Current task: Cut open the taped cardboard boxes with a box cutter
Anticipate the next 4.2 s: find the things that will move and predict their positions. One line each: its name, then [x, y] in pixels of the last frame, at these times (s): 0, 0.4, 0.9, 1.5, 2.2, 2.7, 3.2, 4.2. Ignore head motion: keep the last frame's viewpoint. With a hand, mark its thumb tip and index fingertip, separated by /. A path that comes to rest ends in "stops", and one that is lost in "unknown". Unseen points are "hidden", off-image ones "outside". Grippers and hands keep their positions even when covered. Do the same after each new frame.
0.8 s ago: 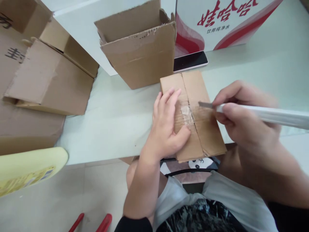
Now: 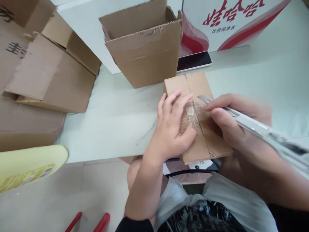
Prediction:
white box cutter: [258, 131] [259, 132] [256, 138] [249, 139] [249, 140] [243, 134] [244, 134] [249, 136]
left hand: [193, 126]/[194, 98] [193, 126]/[197, 100] [193, 125]/[195, 104] [192, 123]/[193, 108] [192, 122]/[193, 107] [190, 121]/[192, 108] stops
right hand: [207, 108]/[207, 115] [206, 112]/[211, 114] [203, 116]/[209, 118] [205, 120]/[210, 121] [205, 120]/[210, 122] [205, 123]/[211, 124] stops

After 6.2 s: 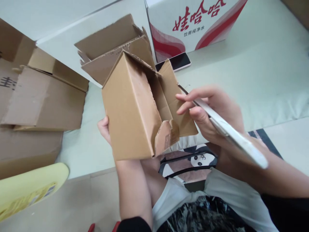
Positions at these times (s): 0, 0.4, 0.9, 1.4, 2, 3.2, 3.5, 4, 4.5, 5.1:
small brown taped cardboard box: [144, 108] [145, 104] [134, 103] [149, 109] [149, 107] [148, 111] [149, 111] [149, 111] [149, 111] [152, 112]
white box cutter: hidden [202, 138] [219, 123] [199, 124] [203, 123] [198, 128] [198, 129] [198, 130] [198, 130] [195, 130]
left hand: [109, 115]/[118, 121] [114, 112]/[120, 110] [110, 114]/[113, 109] [129, 113]/[122, 102] [129, 112]/[123, 101] [125, 109]/[123, 108] [124, 110]/[122, 108] [125, 110]/[122, 108] [127, 111]/[122, 108] [130, 111]/[126, 107]

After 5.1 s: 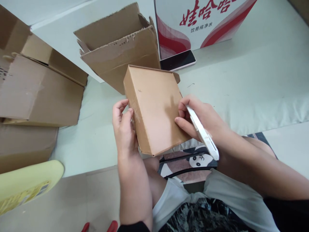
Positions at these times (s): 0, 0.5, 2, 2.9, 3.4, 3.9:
small brown taped cardboard box: [155, 110] [156, 109] [155, 110] [150, 107] [138, 101] [155, 97]
white box cutter: [201, 130] [202, 130] [200, 131] [202, 120] [214, 125] [216, 105]
left hand: [132, 108]/[128, 103] [131, 107]/[128, 104] [136, 110]/[129, 104] [126, 112]/[119, 106] [103, 110]/[113, 108] [128, 100]/[128, 101]
right hand: [177, 122]/[181, 114] [177, 122]/[180, 114] [174, 123]/[177, 116] [176, 115]/[181, 104] [176, 115]/[185, 108] [188, 100]/[196, 96]

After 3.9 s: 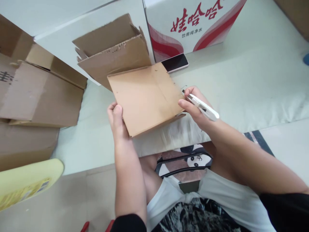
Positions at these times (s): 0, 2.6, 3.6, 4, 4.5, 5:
small brown taped cardboard box: [146, 100] [169, 74] [161, 76] [161, 76] [161, 78] [158, 81]
white box cutter: [202, 106] hidden [221, 154] [223, 157] [230, 160] [245, 176]
left hand: [120, 103]/[122, 103] [178, 97]/[138, 67] [169, 95]/[144, 75] [166, 95]/[144, 78] [163, 94]/[143, 80] [151, 94]/[134, 83]

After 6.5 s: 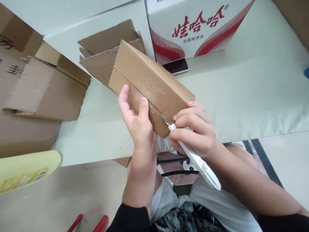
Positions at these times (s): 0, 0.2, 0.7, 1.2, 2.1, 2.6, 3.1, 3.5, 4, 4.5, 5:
white box cutter: [196, 158] [196, 159] [203, 165] [210, 164] [210, 162] [208, 162] [207, 162] [203, 161] [202, 162] [205, 161] [207, 162]
left hand: [144, 97]/[127, 88] [144, 97]/[127, 88] [145, 97]/[128, 89] [145, 97]/[136, 95] [144, 95]/[139, 103] [144, 96]/[139, 105] [143, 95]/[138, 106] stops
right hand: [175, 128]/[174, 140] [176, 130]/[179, 142] [179, 132]/[182, 145] [182, 130]/[183, 143] [181, 129]/[182, 142] [181, 129]/[182, 142] [179, 129]/[180, 142] [177, 129]/[179, 142] [176, 129]/[176, 142] [178, 129]/[178, 141] [177, 131]/[178, 143]

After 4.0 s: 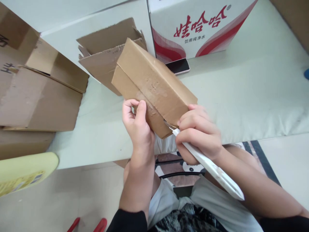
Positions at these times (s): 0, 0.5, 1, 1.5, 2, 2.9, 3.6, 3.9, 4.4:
white box cutter: [209, 166] [212, 165] [215, 165] [210, 165] [211, 165] [206, 166] [204, 167] stops
right hand: [180, 130]/[181, 145] [182, 131]/[182, 144] [182, 133]/[183, 146] [181, 131]/[181, 144] [180, 131]/[183, 144] [177, 133]/[178, 146] [177, 134]/[177, 147] stops

